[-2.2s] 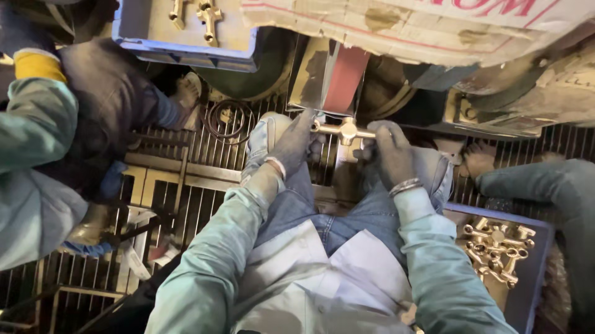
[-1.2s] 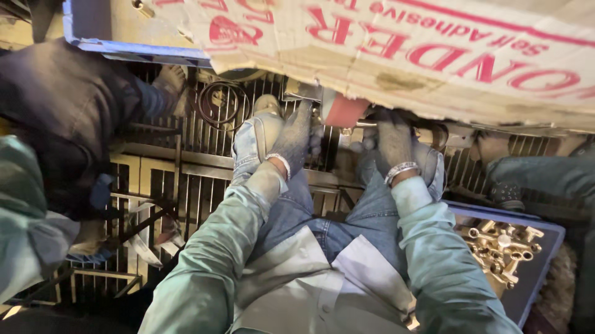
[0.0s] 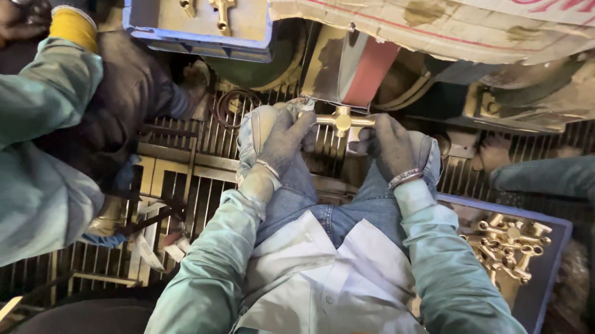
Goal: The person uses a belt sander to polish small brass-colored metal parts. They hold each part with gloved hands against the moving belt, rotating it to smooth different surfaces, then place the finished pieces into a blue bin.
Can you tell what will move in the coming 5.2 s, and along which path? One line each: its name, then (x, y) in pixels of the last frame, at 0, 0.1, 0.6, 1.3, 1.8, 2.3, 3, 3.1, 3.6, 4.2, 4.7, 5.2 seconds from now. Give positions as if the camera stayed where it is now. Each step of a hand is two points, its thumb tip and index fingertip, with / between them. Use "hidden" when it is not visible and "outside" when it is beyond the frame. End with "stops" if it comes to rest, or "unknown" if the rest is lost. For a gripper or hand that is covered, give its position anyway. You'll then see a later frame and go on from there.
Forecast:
brass cross-shaped faucet body: (342, 121) (336, 116) (328, 112) (323, 108) (326, 123) (363, 135) (351, 126) (353, 129) (360, 115) (355, 162) (346, 121) (343, 123)
left hand: (312, 115)/(311, 115) (305, 114)/(304, 112) (302, 107)/(298, 102) (298, 89)/(298, 104) (297, 100)/(297, 104) (349, 145)/(346, 119) (346, 124)/(343, 122) (347, 123)/(343, 119) (349, 118)/(346, 119) (333, 121)/(338, 128) (318, 96)/(322, 106) (317, 98)/(319, 105)
right hand: (383, 116)/(365, 121) (378, 109)/(359, 118) (358, 99)/(342, 106) (358, 105)/(350, 116) (349, 147)/(366, 118) (354, 150)/(376, 117) (355, 123)/(357, 113) (360, 120)/(357, 118) (368, 100)/(353, 121) (375, 152)/(355, 148) (371, 118)/(366, 121) (364, 115)/(363, 121)

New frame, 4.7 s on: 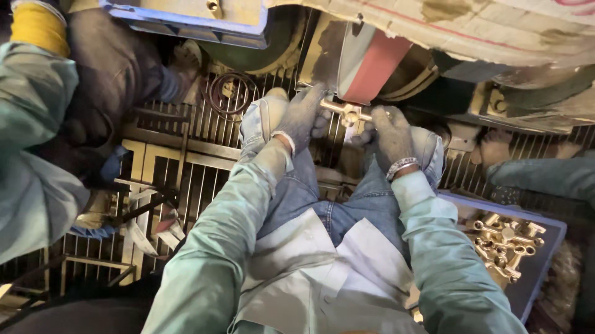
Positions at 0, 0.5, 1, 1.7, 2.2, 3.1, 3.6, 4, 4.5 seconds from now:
brass cross-shaped faucet body: (351, 113) (347, 118) (342, 116) (346, 125) (291, 98) outside stops
brass cross-shaped faucet body: hidden hidden hidden hidden hidden hidden hidden (497, 246) (542, 247)
left hand: (321, 86)/(326, 96) (320, 88)/(323, 95) (314, 91)/(317, 95) (319, 95)/(320, 94) (259, 61)/(262, 62) (321, 125)/(325, 127) (329, 120)/(332, 130) (328, 116)/(330, 130) (341, 118)/(341, 130)
right hand: (377, 110)/(372, 113) (370, 106)/(369, 112) (366, 101)/(367, 110) (359, 151)/(365, 136) (336, 166)/(341, 149) (425, 178)/(435, 165) (450, 251)/(476, 260) (467, 246)/(481, 243) (567, 251)/(579, 251)

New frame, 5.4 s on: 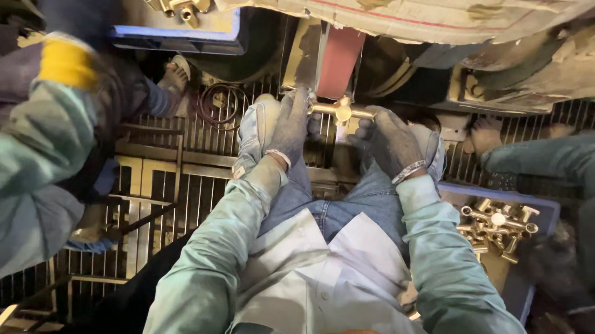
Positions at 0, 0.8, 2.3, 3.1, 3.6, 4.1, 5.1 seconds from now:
brass cross-shaped faucet body: (343, 111) (344, 113) (314, 108) (323, 128) (339, 110) (342, 110) (346, 108)
left hand: (303, 90)/(312, 98) (318, 94)/(332, 97) (288, 111)/(287, 112) (283, 125)/(290, 119) (305, 83)/(313, 94) (299, 87)/(312, 101) (313, 96)/(311, 92)
right hand: (381, 114)/(368, 111) (358, 120)/(369, 115) (325, 107)/(326, 100) (360, 117)/(343, 118) (372, 107)/(366, 105) (370, 95)/(360, 101) (383, 99)/(368, 100)

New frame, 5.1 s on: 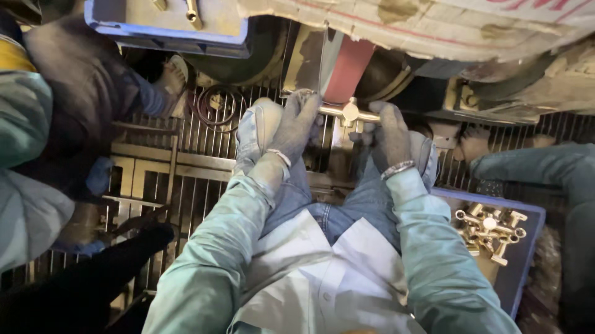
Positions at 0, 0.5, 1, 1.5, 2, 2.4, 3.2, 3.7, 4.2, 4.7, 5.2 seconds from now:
brass cross-shaped faucet body: (350, 112) (318, 117) (317, 108) (313, 105) (313, 105) (311, 117) (350, 128) (339, 117) (344, 118) (343, 115) (355, 125)
left hand: (317, 99)/(315, 96) (287, 114)/(285, 108) (290, 101)/(286, 92) (286, 86)/(287, 100) (283, 90)/(288, 96) (277, 93)/(289, 99) (310, 107)/(317, 118) (311, 90)/(321, 102) (306, 98)/(316, 105) (305, 88)/(316, 105) (320, 118)/(317, 100)
right hand: (386, 105)/(371, 105) (355, 103)/(339, 115) (349, 88)/(331, 99) (346, 97)/(335, 105) (349, 94)/(340, 107) (343, 136)/(344, 120) (386, 120)/(373, 120) (371, 115)/(366, 115) (374, 102)/(364, 109) (367, 95)/(363, 90) (391, 115)/(377, 118)

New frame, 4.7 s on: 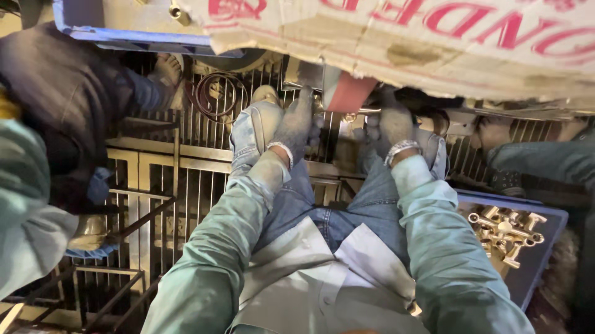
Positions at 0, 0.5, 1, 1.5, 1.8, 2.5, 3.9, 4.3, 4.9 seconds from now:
brass cross-shaped faucet body: (349, 113) (361, 132) (319, 122) (320, 112) (317, 110) (315, 106) (348, 119) (347, 125) (351, 119)
left hand: (306, 86)/(320, 102) (322, 127)/(318, 105) (283, 121)/(283, 108) (290, 111)/(285, 101) (283, 100)/(281, 91) (278, 87)/(289, 100) (342, 121)/(338, 119) stops
right hand: (376, 91)/(372, 84) (402, 121)/(386, 123) (365, 108)/(343, 117) (351, 90)/(334, 101) (357, 94)/(335, 105) (359, 89)/(347, 110) (352, 126)/(356, 101) (361, 123)/(359, 115) (364, 103)/(353, 122)

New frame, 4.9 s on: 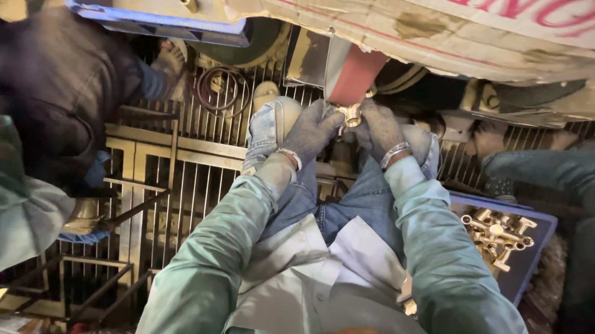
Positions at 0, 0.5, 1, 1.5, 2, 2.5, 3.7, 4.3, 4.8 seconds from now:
brass cross-shaped faucet body: (351, 113) (354, 146) (348, 129) (340, 112) (337, 111) (334, 111) (331, 137) (204, 17) (220, 14)
left hand: (343, 115)/(337, 115) (339, 142)/(344, 126) (314, 106)/(320, 119) (307, 81)/(314, 96) (303, 77)/(311, 96) (301, 83)/(308, 99) (307, 97)/(313, 105) (156, 19)/(197, 29) (313, 117)/(316, 123)
right hand: (365, 98)/(353, 117) (367, 136)/(341, 149) (404, 122)/(373, 126) (365, 103)/(361, 107) (358, 99)/(358, 103) (357, 96)/(357, 105) (343, 162)/(350, 142) (332, 142)/(332, 136) (385, 137)/(392, 121)

